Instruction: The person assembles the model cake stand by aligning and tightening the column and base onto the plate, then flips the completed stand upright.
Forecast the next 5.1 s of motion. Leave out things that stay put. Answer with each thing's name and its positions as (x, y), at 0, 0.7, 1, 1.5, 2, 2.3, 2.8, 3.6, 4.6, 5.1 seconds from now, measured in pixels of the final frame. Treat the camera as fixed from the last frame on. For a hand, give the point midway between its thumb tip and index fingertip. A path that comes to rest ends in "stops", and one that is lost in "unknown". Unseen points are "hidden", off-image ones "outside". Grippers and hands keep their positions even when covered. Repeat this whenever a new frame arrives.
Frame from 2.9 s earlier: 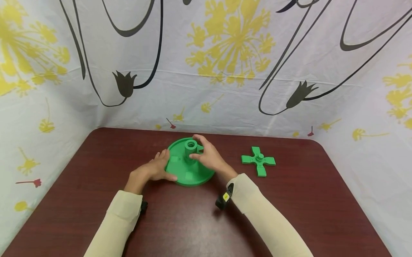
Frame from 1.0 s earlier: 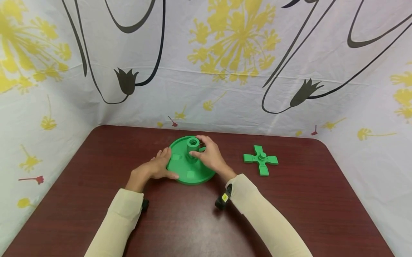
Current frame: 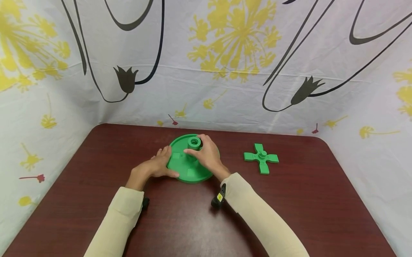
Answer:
right hand: (193, 144) (198, 146) (197, 147) (198, 143) (198, 146) (199, 148) (197, 147) (198, 146) (204, 145) (228, 141)

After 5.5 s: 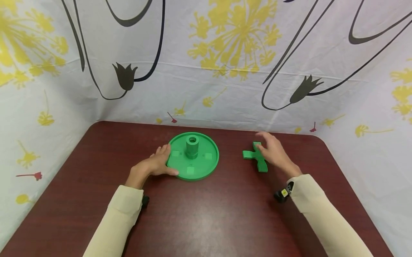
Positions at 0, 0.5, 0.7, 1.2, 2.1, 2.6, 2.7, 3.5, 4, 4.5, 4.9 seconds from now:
green cross-shaped base: (259, 156) (259, 156) (260, 155) (260, 152) (242, 134) (228, 135) (224, 135) (201, 133) (195, 133) (192, 134) (190, 135)
right hand: (259, 140) (273, 153) (271, 156) (270, 153) (250, 129) (234, 128) (230, 127) (205, 129) (197, 132) (193, 136) (191, 137)

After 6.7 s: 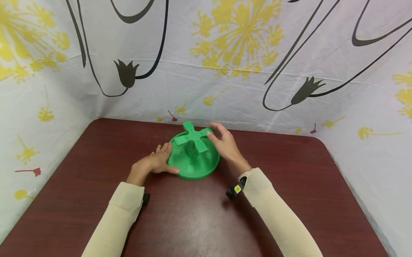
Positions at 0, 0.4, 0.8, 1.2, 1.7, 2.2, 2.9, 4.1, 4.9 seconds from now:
right hand: (212, 128) (211, 130) (209, 134) (209, 133) (210, 130) (210, 133) (213, 133) (207, 138) (201, 141)

